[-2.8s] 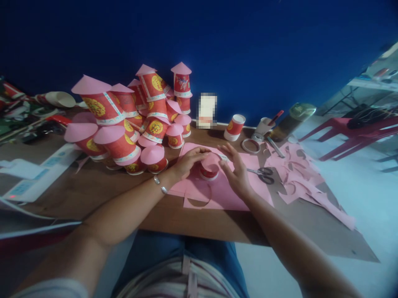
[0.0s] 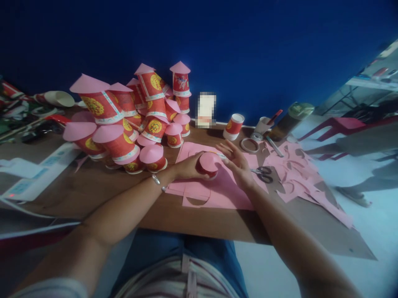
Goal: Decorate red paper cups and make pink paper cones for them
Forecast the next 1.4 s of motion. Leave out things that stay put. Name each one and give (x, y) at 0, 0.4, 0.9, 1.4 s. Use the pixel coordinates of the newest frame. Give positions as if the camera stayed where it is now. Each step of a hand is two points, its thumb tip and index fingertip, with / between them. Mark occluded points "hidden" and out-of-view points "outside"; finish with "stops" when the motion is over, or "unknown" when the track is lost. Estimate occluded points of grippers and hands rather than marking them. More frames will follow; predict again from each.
red paper cup with pink cone roof: (208, 165) (210, 166) (210, 170) (202, 151)
left hand: (212, 178)/(217, 154) (210, 180)/(219, 162) (213, 186)/(223, 164) (212, 159)/(206, 150)
right hand: (223, 159)/(225, 140) (223, 162)/(225, 139) (215, 173)/(222, 137) (218, 159)/(222, 146)

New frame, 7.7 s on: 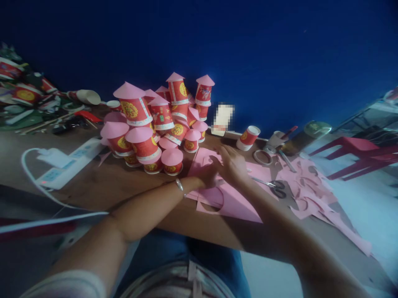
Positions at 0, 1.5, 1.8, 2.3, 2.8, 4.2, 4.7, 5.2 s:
white glue tube: hidden (237, 169) (237, 169) (237, 169) (239, 164) (252, 165) (250, 165) (246, 166)
left hand: (229, 169)/(222, 165) (212, 176)/(215, 167) (211, 192)/(213, 173) (214, 161)/(217, 160) (225, 156)/(223, 157) (238, 163)/(234, 160) stops
right hand: (212, 156)/(211, 149) (240, 173)/(235, 167) (244, 174)/(238, 167) (244, 173)/(238, 165) (248, 172)/(241, 164) (251, 166)/(252, 164) (250, 167)/(250, 162) (246, 168)/(244, 164)

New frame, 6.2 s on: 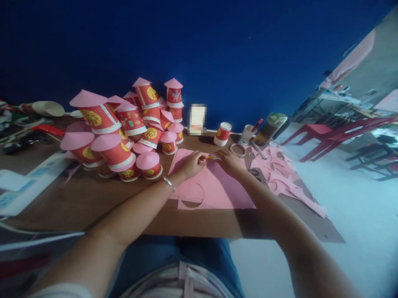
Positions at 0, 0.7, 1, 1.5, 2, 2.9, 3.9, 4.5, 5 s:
red paper cup with yellow emblem: (223, 133) (223, 133) (222, 132) (222, 133) (219, 137) (211, 147) (225, 141) (202, 147) (201, 146)
red patterned paper cup: hidden hidden hidden hidden hidden hidden hidden (209, 161) (224, 137)
left hand: (204, 161)/(205, 160) (203, 163)/(205, 162) (203, 162)/(205, 161) (203, 161)/(205, 160) (204, 161)/(206, 159) (213, 162)/(207, 147) unknown
right hand: (215, 159)/(213, 155) (223, 128)/(229, 118) (222, 127)/(224, 121) (225, 129)/(226, 121) unknown

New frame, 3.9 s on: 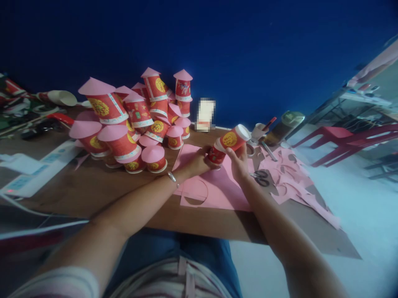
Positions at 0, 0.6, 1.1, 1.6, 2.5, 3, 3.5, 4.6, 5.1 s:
red paper cup with yellow emblem: (234, 138) (209, 143) (208, 142) (217, 155) (214, 149) (213, 150) (218, 153) hidden (219, 154)
red patterned paper cup: hidden (216, 158) (232, 134) (232, 133) stops
right hand: (226, 149)/(231, 137) (212, 164)/(215, 143) (225, 145)/(233, 131) unknown

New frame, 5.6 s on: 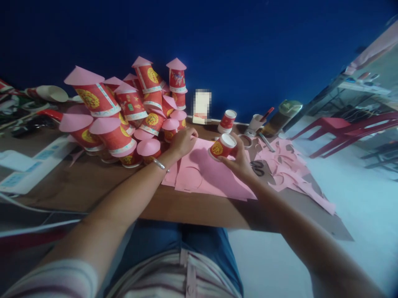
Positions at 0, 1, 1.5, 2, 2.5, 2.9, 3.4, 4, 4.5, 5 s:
red paper cup with yellow emblem: (223, 147) (211, 175) stops
pink paper sheet with round cutout: (213, 170) (209, 162) stops
left hand: (194, 137)/(197, 138) (190, 136)/(192, 139) (190, 138)/(192, 141) (198, 140)/(203, 140) (211, 149)/(213, 149) (214, 168)/(218, 153) (209, 190)/(218, 161) (210, 188)/(216, 169) (208, 192)/(218, 161) (202, 151)/(201, 148)
right hand: (218, 158)/(233, 131) (212, 185)/(213, 160) (211, 186)/(213, 161) (211, 186)/(213, 161) (211, 186)/(212, 161) (210, 186)/(212, 160) (211, 187)/(213, 160) (230, 168)/(225, 159) (233, 150)/(231, 146) (234, 143)/(232, 145)

